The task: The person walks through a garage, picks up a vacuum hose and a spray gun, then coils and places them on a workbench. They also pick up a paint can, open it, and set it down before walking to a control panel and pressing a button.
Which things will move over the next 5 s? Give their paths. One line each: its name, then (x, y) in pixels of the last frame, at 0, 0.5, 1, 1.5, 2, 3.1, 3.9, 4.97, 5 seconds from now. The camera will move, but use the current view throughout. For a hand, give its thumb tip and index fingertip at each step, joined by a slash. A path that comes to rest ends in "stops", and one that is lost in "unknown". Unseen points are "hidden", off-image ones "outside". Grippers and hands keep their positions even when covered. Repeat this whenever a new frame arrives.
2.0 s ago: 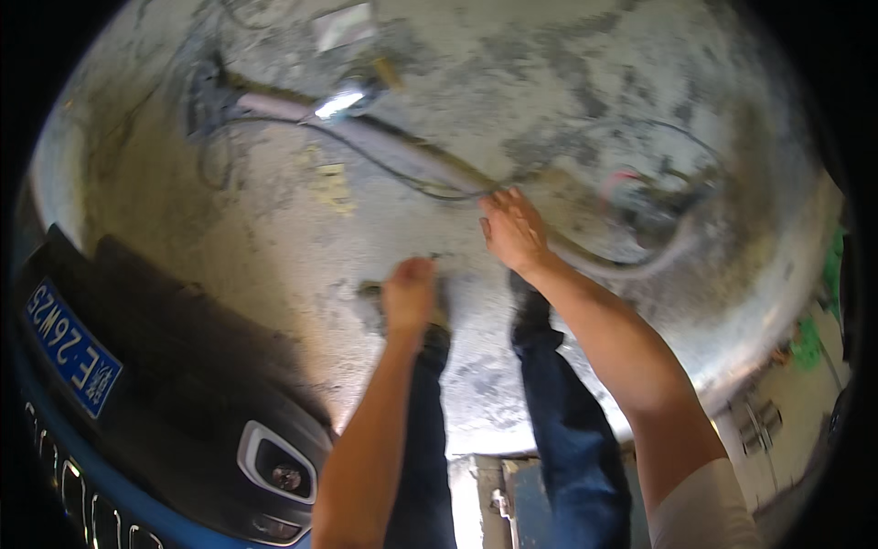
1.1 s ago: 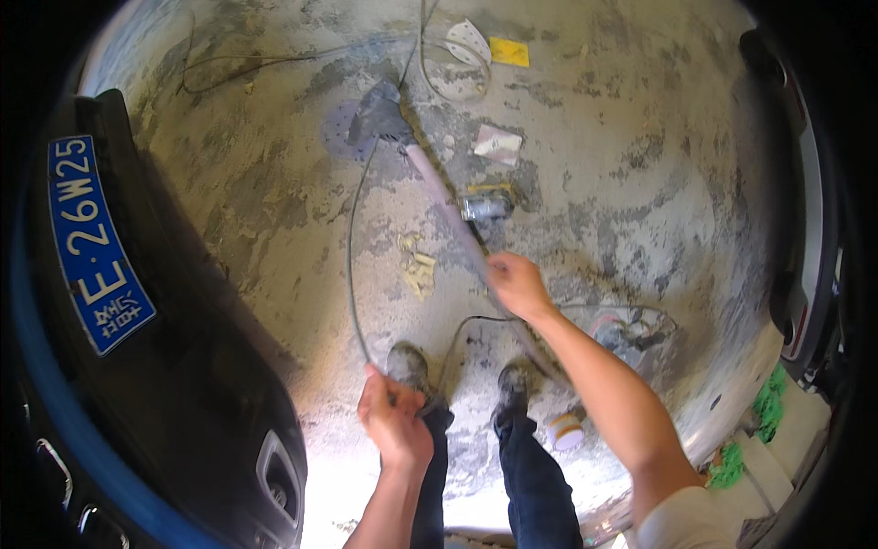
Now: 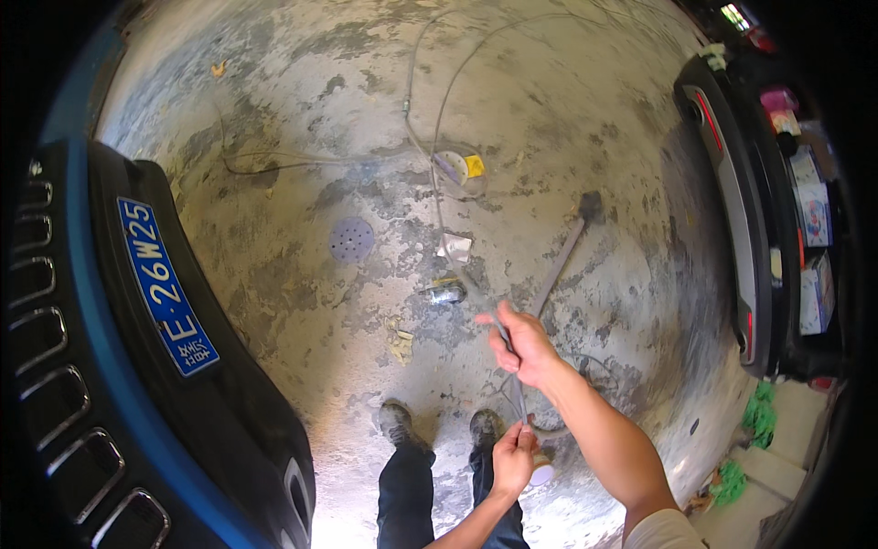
grey power cord: (510, 357) (637, 404) (667, 434) (724, 249) (749, 146) outside outside outside outside
left hand: (531, 430)/(533, 418) (457, 376)/(450, 377) (679, 214)/(651, 233) (612, 63)/(611, 85) outside outside outside outside outside
right hand: (507, 312)/(482, 336) (690, 406)/(680, 418) (684, 476)/(686, 486) (771, 257)/(770, 284) unknown

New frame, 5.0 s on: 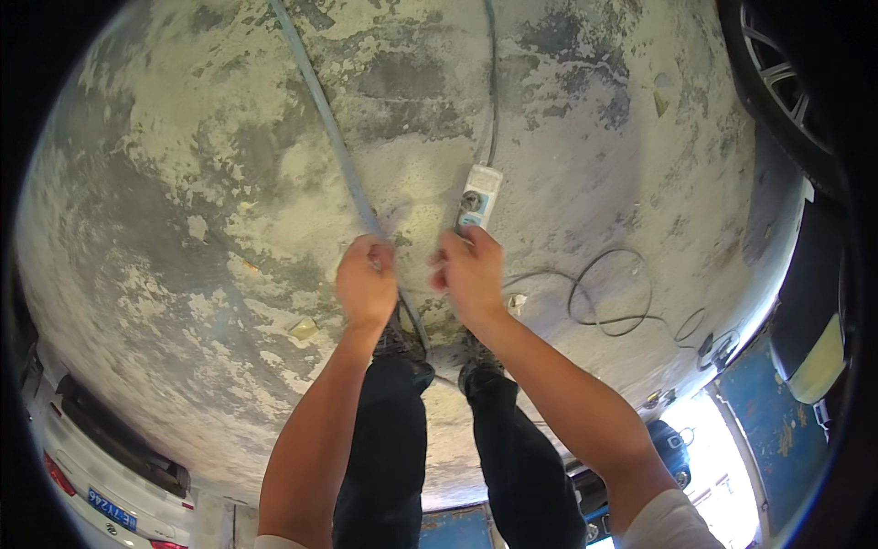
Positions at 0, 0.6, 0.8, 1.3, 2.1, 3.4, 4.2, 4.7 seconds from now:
grey power cord: (462, 231) (531, 261) (641, 317) (693, 374) hidden hidden (769, 509) (742, 496)
left hand: (391, 252)/(381, 244) (480, 225)/(453, 221) (562, 291)/(538, 267) (805, 281)/(788, 331) unknown
right hand: (444, 232)/(438, 244) (557, 283)/(544, 303) (634, 338)/(616, 349) (643, 424)/(639, 420) outside (706, 544)/(705, 542) (679, 523)/(674, 523) (733, 499)/(728, 496)

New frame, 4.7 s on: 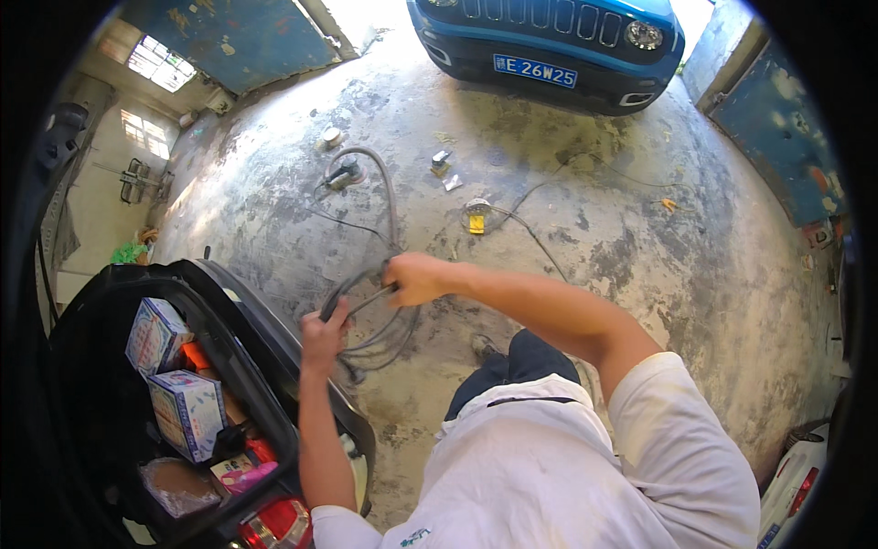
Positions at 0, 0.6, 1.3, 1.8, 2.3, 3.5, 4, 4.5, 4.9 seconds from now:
grey orbital sander: (343, 174) (343, 174) (343, 174) (343, 174) (343, 174) (355, 167) (324, 144) (259, 93) (315, 66)
grey power cord: (368, 318) (252, 242) (245, 194) (276, 199) (242, 201) (291, 189) (295, 154) (276, 112) (276, 67)
ribbed vacuum hose with dust bag: (387, 185) (387, 185) (387, 185) (387, 185) (387, 185) (387, 185) (362, 168) (364, 172) (372, 163)
left hand: (337, 300)/(338, 325) (222, 238)/(226, 258) (217, 208)/(212, 217) (262, 205)/(265, 215) (222, 206)/(219, 212) (284, 184)/(280, 188) (286, 152)/(283, 154) (278, 107)/(273, 111) (281, 34)/(283, 38)
right hand: (391, 302)/(402, 287) (337, 231)/(341, 230) (380, 187)/(384, 188) (272, 214)/(276, 215) (299, 190)/(302, 192) (341, 179)/(344, 183) (308, 161)/(321, 157) (276, 95)/(273, 106) unknown

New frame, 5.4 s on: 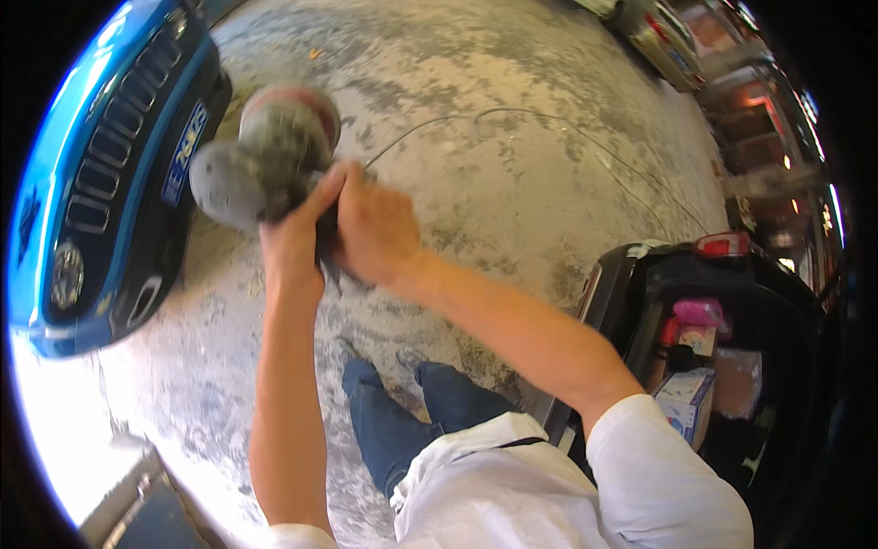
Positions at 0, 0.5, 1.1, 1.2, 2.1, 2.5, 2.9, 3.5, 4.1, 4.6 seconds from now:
grey orbital sander: (272, 162) (285, 106) hidden hidden hidden hidden outside outside outside hidden
grey power cord: (336, 261) (343, 245) outside hidden outside outside outside outside outside outside
ribbed vacuum hose with dust bag: (376, 260) (358, 242) (386, 74) (368, 73) outside outside outside outside outside outside
left hand: (339, 174)/(324, 164) (290, 119)/(295, 117) unknown
right hand: (338, 227)/(348, 183) (435, 253)/(448, 243) (362, 141)/(408, 126) (379, 133)/(404, 126) (527, 35)/(533, 40) outside outside outside outside outside

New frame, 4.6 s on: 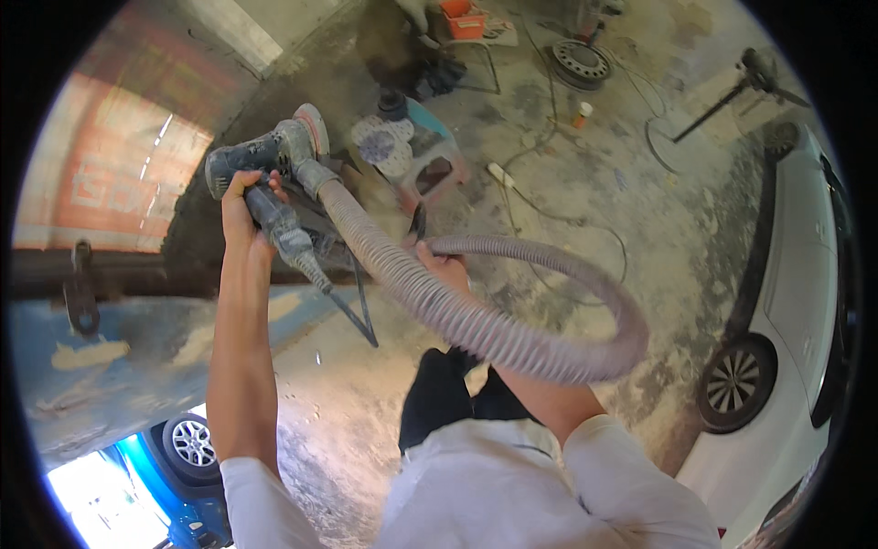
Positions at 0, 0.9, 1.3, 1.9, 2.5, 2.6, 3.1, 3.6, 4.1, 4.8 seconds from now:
grey orbital sander: (263, 165) (373, 143) (378, 150) (390, 132) (391, 119) (381, 123) (386, 129) (396, 132) (396, 132) hidden
grey power cord: (329, 268) (392, 168) (381, 185) (400, 183) (378, 136) (377, 134) (387, 134) (387, 134) hidden hidden
ribbed vacuum hose with dust bag: (590, 361) (463, 188) (486, 166) (466, 175) (467, 175) (467, 175) (467, 175) (467, 175) hidden hidden
left hand: (258, 169)/(264, 168) (391, 142)/(385, 149) (400, 146)/(397, 156) (389, 161)/(390, 165) (396, 119)/(377, 117) (400, 121)/(379, 115) (416, 135)/(401, 125) (402, 221)/(387, 221) (438, 477)/(442, 477) (416, 547)/(422, 543)
right hand: (420, 245)/(423, 246) (507, 190)/(509, 195) (417, 136)/(419, 139) (414, 129)/(421, 129) (407, 109)/(411, 117) (404, 111)/(410, 119) (404, 112)/(415, 115) (395, 111)/(410, 100) (528, 245)/(540, 236) (321, 432)/(324, 420)

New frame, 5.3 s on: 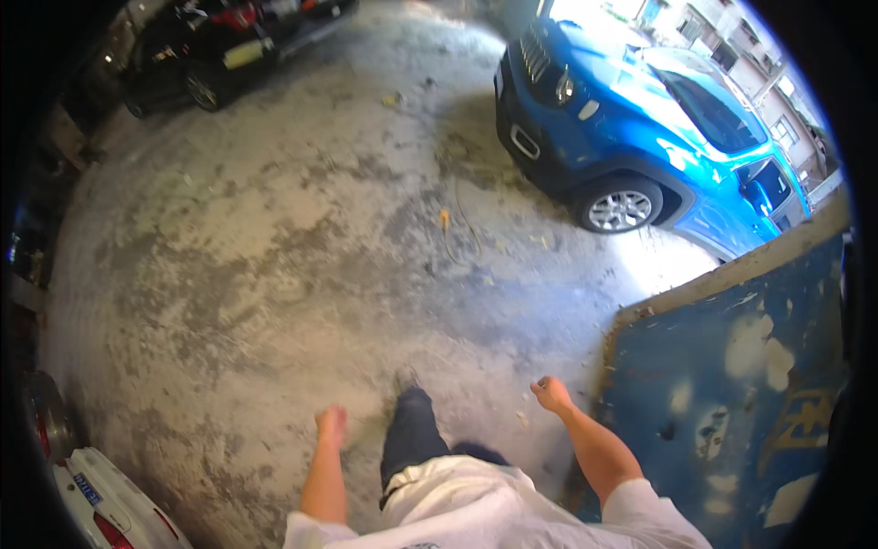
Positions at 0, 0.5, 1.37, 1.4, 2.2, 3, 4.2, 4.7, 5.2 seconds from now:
orange air blow gun with hose: (444, 218) (444, 218) (373, 200) (354, 195) (284, 85) (172, 171) (83, 224) (41, 254) (62, 215)
left hand: (335, 404)/(340, 407) (437, 259)/(434, 263) (338, 229)/(343, 230) (315, 231)/(320, 231) (251, 94)/(258, 100) (109, 162)/(109, 171) (58, 220)/(58, 227) (33, 251)/(34, 257) (52, 229)/(53, 235)
right hand: (532, 386)/(540, 387) (472, 283)/(478, 289) (476, 232)/(475, 232) (480, 219)/(479, 219) (295, 91)/(297, 86) (317, 119)/(328, 115) (113, 216)/(115, 215) (102, 215)/(108, 219) (56, 245)/(60, 240)

